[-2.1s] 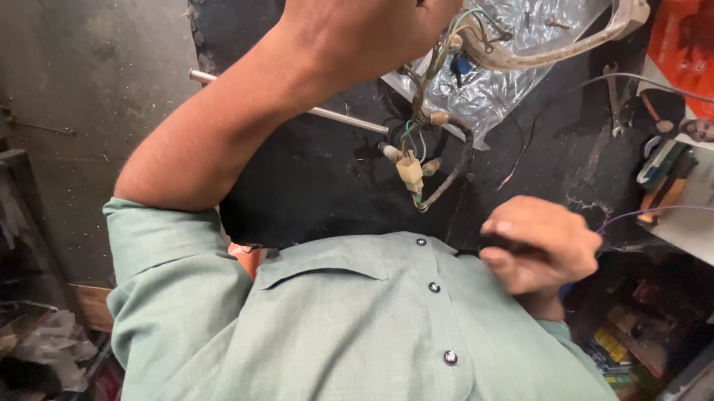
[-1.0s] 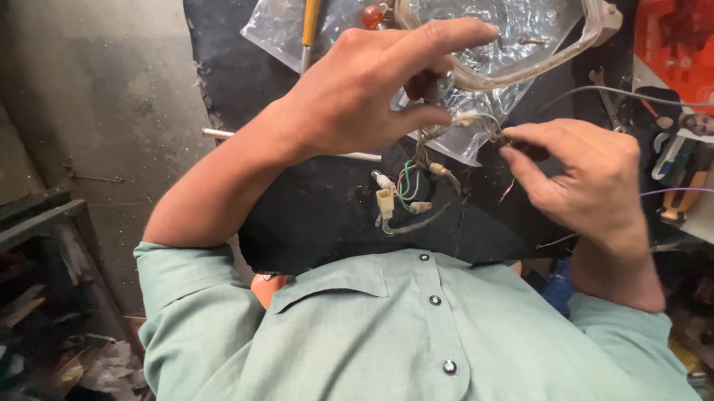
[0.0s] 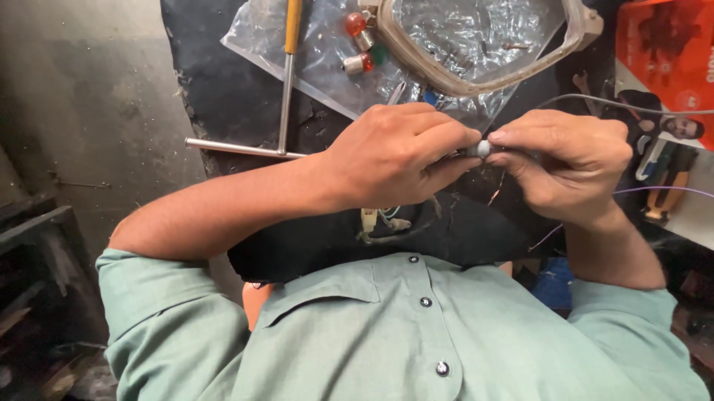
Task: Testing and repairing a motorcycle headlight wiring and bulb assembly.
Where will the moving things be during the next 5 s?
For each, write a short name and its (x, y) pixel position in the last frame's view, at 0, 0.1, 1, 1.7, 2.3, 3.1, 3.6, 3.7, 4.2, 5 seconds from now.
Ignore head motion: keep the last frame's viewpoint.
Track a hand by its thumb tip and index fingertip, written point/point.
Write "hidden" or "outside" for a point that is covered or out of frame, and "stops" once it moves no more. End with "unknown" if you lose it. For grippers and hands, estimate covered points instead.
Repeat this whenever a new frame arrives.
wiring harness with bulb sockets: (396, 212) (394, 212) (385, 210) (384, 214) (374, 225) (383, 211) (378, 219) (378, 220) (376, 229) (376, 214)
small clear glass bulb: (493, 147) (490, 144) (487, 138) hidden hidden (505, 138) (522, 159) (522, 163) (493, 177) (482, 156)
left hand: (471, 168)/(465, 144) (469, 164)/(464, 139) (465, 156)/(465, 124) (467, 171)/(467, 142) (469, 169)/(456, 145) (469, 157)/(465, 134) (470, 166)/(467, 137) (466, 158)/(474, 127) (485, 184)/(501, 161) (472, 167)/(484, 147)
right hand: (487, 147)/(498, 134) (483, 142)/(495, 130) (476, 136)/(494, 125) (471, 152)/(484, 133) (474, 145)/(486, 132) (502, 137)/(516, 122) (511, 157)/(526, 135) (514, 165)/(520, 140) (496, 184)/(484, 165) (523, 198)/(497, 181)

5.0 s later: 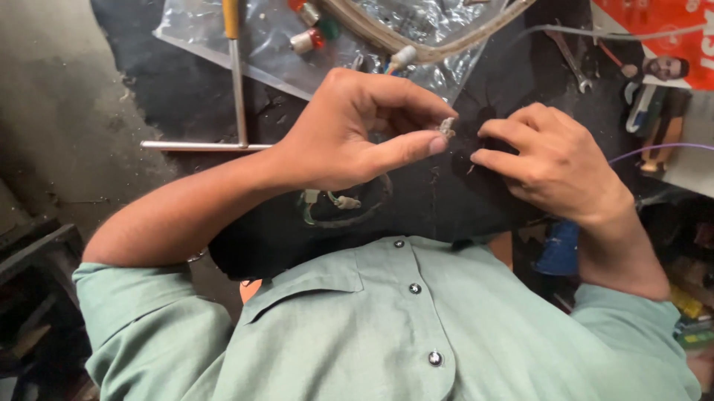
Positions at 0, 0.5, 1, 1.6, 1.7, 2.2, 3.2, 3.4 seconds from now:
small clear glass bulb: (446, 128) (447, 129) (443, 145) (412, 144) (407, 143) (386, 143) stops
grey test wire: (547, 28) (508, 62) (510, 61) (531, 101) (521, 103) (471, 112) (409, 128) (424, 145)
purple test wire: (653, 147) (653, 147) (653, 147) (653, 147) (653, 147) (653, 147) (534, 195) (537, 211)
left hand: (436, 142)/(448, 118) (435, 145)/(454, 118) (428, 145)/(443, 134) (407, 171)/(407, 163) (401, 167)/(404, 158) (402, 205)/(406, 187) (352, 159)/(363, 147) (359, 166)/(367, 160)
right hand: (506, 166)/(476, 151) (477, 169)/(489, 160) (471, 169)/(488, 156) (450, 170)/(456, 171) (448, 168)/(454, 168) (431, 166)/(439, 169) (531, 215)/(539, 209) (528, 212)/(528, 215)

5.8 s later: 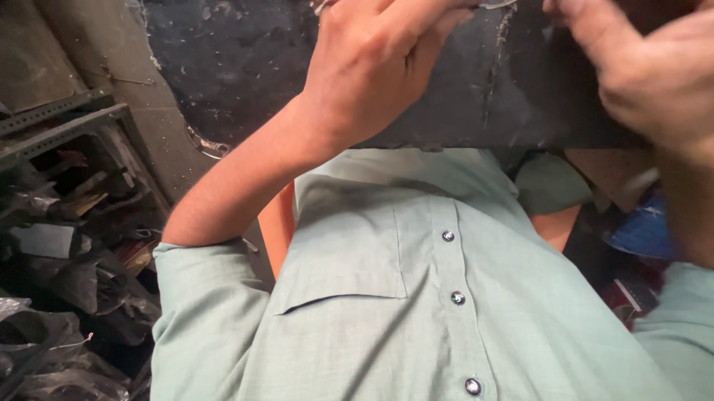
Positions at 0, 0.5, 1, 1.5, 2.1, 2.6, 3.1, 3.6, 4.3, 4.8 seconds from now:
grey test wire: (499, 4) (506, 12) (508, 16) (502, 19) (500, 19) (503, 20) (490, 6) outside outside outside
left hand: (458, 10)/(468, 0) (457, 9)/outside (464, 12)/(478, 2) (455, 18)/(475, 3) (451, 18)/(474, 1) (428, 20)/(469, 4) (435, 4)/outside (439, 10)/(444, 2) (428, 34)/(438, 12) outside

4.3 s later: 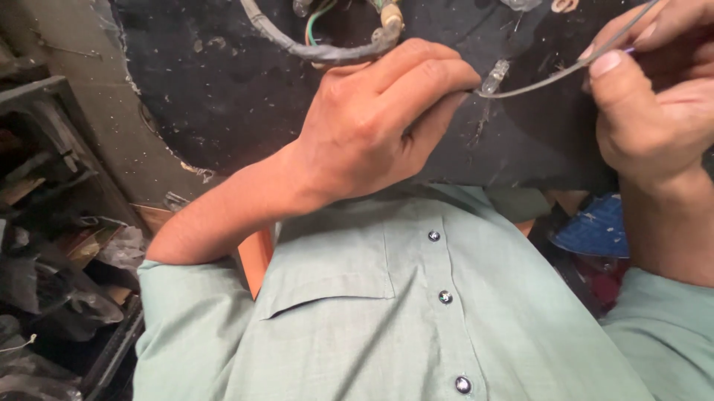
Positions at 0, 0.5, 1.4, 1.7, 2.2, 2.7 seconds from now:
small clear glass bulb: (494, 77) (491, 71) (506, 66) (511, 65) (522, 45) (519, 77)
grey test wire: (575, 68) (628, 4) (647, 24) (653, 35) (631, 35) (606, 48)
purple test wire: (628, 50) (685, 54) (708, 69) outside outside outside
left hand: (454, 88)/(470, 77) (487, 58)/(511, 36) (483, 91)/(489, 79) (490, 119)/(488, 105) (493, 93)/(500, 69) (486, 72)/(522, 52)
right hand: (610, 63)/(642, 50) (570, 76)/(622, 66) (573, 77)/(632, 57) (567, 73)/(610, 67) (586, 66)/(647, 56) (591, 69)/(643, 57)

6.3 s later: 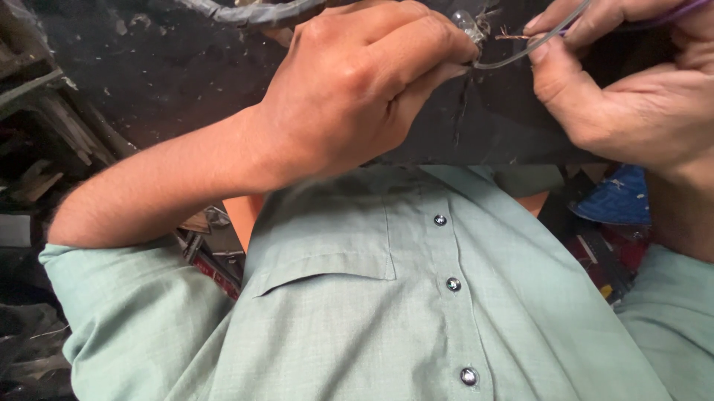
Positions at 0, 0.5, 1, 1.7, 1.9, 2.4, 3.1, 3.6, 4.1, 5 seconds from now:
small clear glass bulb: (467, 26) (462, 28) (469, 31) (467, 27) (467, 36) (465, 40) (485, 44) (485, 44) (489, 53) (497, 69)
grey test wire: (541, 42) (538, 42) (550, 45) (557, 41) (574, 36) outside outside outside outside outside
purple test wire: hidden hidden (668, 22) (673, 17) (688, 23) outside outside outside outside outside
left hand: (443, 61)/(449, 56) (442, 64)/(447, 55) (449, 70)/(454, 59) (447, 68)/(456, 56) (438, 79)/(459, 66) (432, 86)/(472, 68) (455, 96)/(480, 84) (457, 76)/(471, 59) (415, 62)/(437, 28) (418, 72)/outside

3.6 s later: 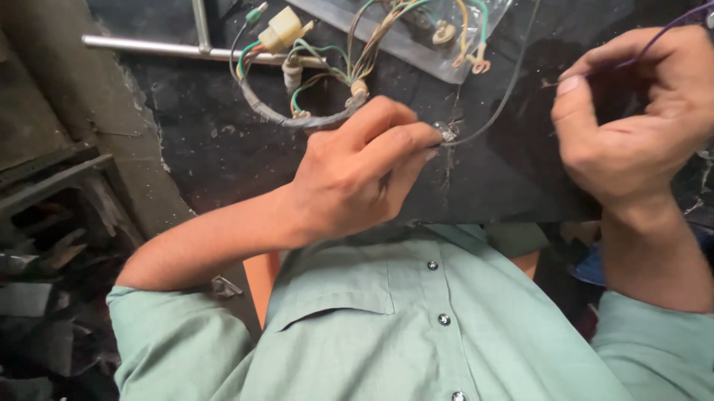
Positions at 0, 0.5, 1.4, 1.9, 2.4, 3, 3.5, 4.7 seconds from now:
small clear glass bulb: (446, 133) (450, 137) (458, 146) (469, 174) (464, 178) (459, 177) (513, 146) hidden
grey test wire: (513, 80) (491, 74) (466, 73) (466, 77) (460, 76) (458, 74) (462, 63) (609, 36)
purple test wire: (658, 36) (578, 63) stops
left hand: (429, 148)/(434, 137) (402, 141)/(413, 121) (405, 147)/(430, 103) (425, 173)/(437, 152) (434, 175)/(433, 157) (431, 179)/(427, 165) (421, 176)/(430, 149) (418, 204)/(443, 170)
right hand: (586, 95)/(603, 81) (564, 135)/(597, 130) (449, 137)/(470, 128) (470, 175)/(488, 158) (461, 183)/(475, 163) (460, 182)/(468, 165) (512, 141)/(527, 128) (483, 103)/(496, 89)

